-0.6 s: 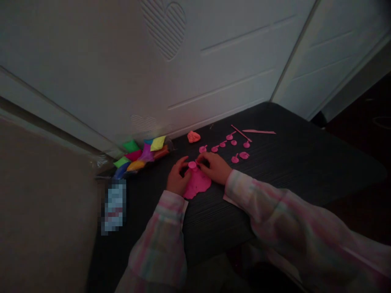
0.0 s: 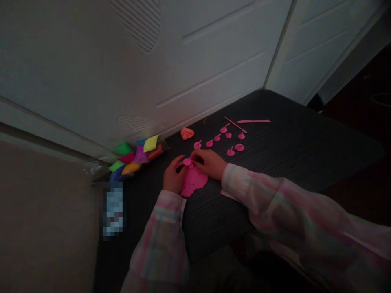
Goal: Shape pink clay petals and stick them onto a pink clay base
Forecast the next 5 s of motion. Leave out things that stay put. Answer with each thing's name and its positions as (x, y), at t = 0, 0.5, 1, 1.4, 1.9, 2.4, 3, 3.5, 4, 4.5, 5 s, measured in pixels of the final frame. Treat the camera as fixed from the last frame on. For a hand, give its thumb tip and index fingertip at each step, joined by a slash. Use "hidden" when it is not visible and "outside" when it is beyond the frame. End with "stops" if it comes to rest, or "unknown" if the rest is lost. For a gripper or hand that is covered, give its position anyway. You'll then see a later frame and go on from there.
pink clay petal with stem: (197, 146) (197, 146) (197, 146) (197, 146) (191, 145) (186, 149) (177, 169) (171, 170) (176, 170) stops
left hand: (188, 166)/(185, 156) (188, 166)/(187, 158) (183, 165)/(183, 158) (183, 166)/(183, 160) (184, 182)/(180, 179) (179, 170)/(179, 168) (173, 174)/(176, 169) (169, 169)/(170, 172) (175, 170)/(175, 172) stops
right hand: (195, 164)/(191, 161) (195, 164)/(190, 161) (203, 153)/(195, 150) (201, 146)/(197, 140) (198, 144)/(197, 144) (193, 151)/(191, 148) (182, 171)/(179, 172) (186, 169)/(180, 167) (185, 181)/(180, 175) stops

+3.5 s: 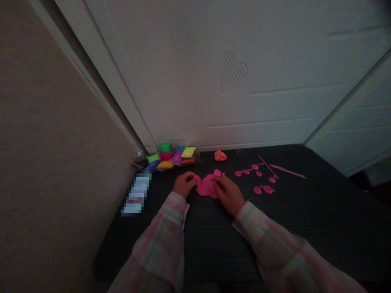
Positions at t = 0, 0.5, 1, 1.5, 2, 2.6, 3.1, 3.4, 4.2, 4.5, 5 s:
left hand: (199, 179)/(198, 181) (202, 182)/(201, 184) (203, 181)/(202, 185) (203, 181)/(203, 184) (203, 182)/(202, 184) (204, 181)/(203, 183) (204, 182)/(204, 184) (204, 183)/(205, 185) (205, 184)/(205, 186) (204, 180)/(205, 183) (200, 174)/(203, 180)
right hand: (215, 186)/(210, 181) (209, 195)/(206, 188) (209, 195)/(204, 190) (208, 197)/(204, 190) (207, 197)/(204, 192) (209, 197)/(206, 193) (209, 197)/(204, 192) (208, 197)/(204, 192) (208, 197)/(206, 193) (213, 193)/(209, 189) (240, 173)/(241, 169)

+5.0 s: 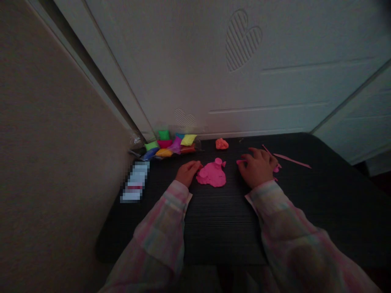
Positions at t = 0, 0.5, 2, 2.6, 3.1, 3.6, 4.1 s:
pink clay petal with stem: (240, 162) (236, 153) (209, 168) (202, 171) stops
left hand: (200, 162)/(203, 169) (200, 164)/(201, 167) (207, 172)/(208, 170) (202, 171)/(203, 165) (197, 166)/(199, 166) (200, 182)/(205, 178) (201, 182)/(204, 176)
right hand: (241, 161)/(242, 158) (241, 156)/(240, 154) (213, 181)/(207, 173) (216, 177)/(211, 172) (212, 177)/(208, 175) stops

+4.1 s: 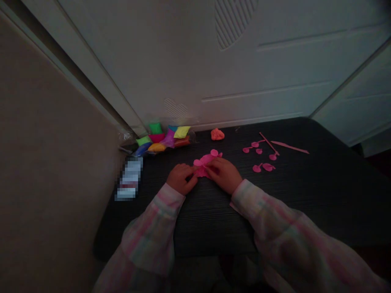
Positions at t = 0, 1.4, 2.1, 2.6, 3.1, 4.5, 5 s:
left hand: (197, 176)/(200, 169) (199, 177)/(201, 174) (198, 177)/(201, 173) (199, 178)/(200, 174) (200, 178)/(202, 173) (191, 164)/(191, 160) (198, 161)/(200, 158)
right hand: (207, 170)/(204, 167) (207, 170)/(204, 167) (207, 171)/(203, 167) (207, 170)/(203, 167) (207, 171)/(203, 168) (223, 156)/(218, 153) (224, 155)/(220, 149)

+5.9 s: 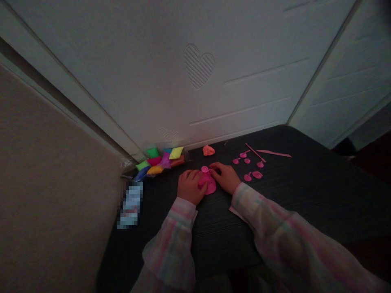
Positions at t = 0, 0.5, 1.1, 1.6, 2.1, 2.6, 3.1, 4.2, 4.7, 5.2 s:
flat pink clay base: (208, 184) (205, 185) (199, 191) (202, 197) (203, 196) (205, 197) (207, 198) (202, 197) (203, 189) (205, 191)
pink clay petal with stem: (205, 169) (202, 172) (198, 190) (199, 198) (204, 197) (205, 196) (203, 183) (203, 179) (208, 174) (207, 173)
pink clay petal with stem: (211, 171) (209, 171) (208, 189) (212, 199) (214, 195) (215, 194) (211, 180) (208, 178) (213, 174) (212, 174)
pink clay petal with stem: (198, 183) (199, 184) hidden hidden hidden hidden (200, 201) (195, 200) (194, 190) (194, 189)
left hand: (207, 183)/(204, 174) (193, 176)/(191, 169) (198, 184)/(197, 181) (201, 189)/(199, 187) (202, 191)/(203, 187) (204, 190)/(205, 187) (201, 183)/(202, 181) (198, 193)/(195, 192) (196, 182)/(195, 181) (191, 178)/(194, 178)
right hand: (211, 172)/(208, 168) (214, 169)/(209, 165) (214, 179)/(208, 177) (208, 193)/(203, 188) (208, 191)/(204, 188) (206, 191)/(205, 189) (208, 183)/(205, 180) (207, 194)/(206, 194) (209, 186)/(206, 185) (213, 187)/(209, 183)

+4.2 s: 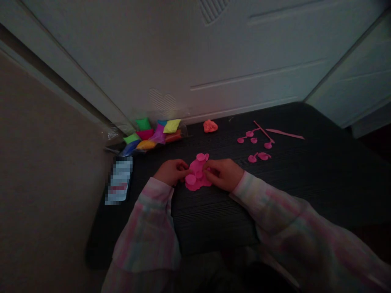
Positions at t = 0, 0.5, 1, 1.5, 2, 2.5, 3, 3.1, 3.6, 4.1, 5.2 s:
flat pink clay base: (199, 176) (200, 168) stops
pink clay petal with stem: (200, 157) (207, 152) (205, 151) (205, 151) (205, 151) (205, 151) (205, 151) (205, 151) (205, 151) hidden hidden
pink clay petal with stem: (191, 179) (189, 168) stops
pink clay petal with stem: (263, 156) (263, 156) (263, 156) (263, 156) (263, 156) (263, 156) (263, 156) (263, 156) (269, 147) (194, 158) (198, 157)
left hand: (194, 172)/(190, 170) (193, 160)/(191, 159) (187, 155)/(191, 156) (191, 178)/(192, 161) (193, 179)/(193, 163) (192, 179)/(192, 162) (191, 181)/(187, 164) (191, 180)/(187, 164) (182, 175)/(188, 165) (181, 163)/(182, 152) (196, 156)/(195, 156)
right hand: (205, 174)/(203, 174) (207, 165)/(204, 163) (212, 166)/(207, 162) (214, 189)/(206, 182) (212, 191)/(206, 184) (211, 197)/(205, 186) (268, 163)/(267, 153) (274, 160)/(273, 148) (281, 150)/(274, 147) (199, 155)/(198, 153) (211, 152)/(206, 153)

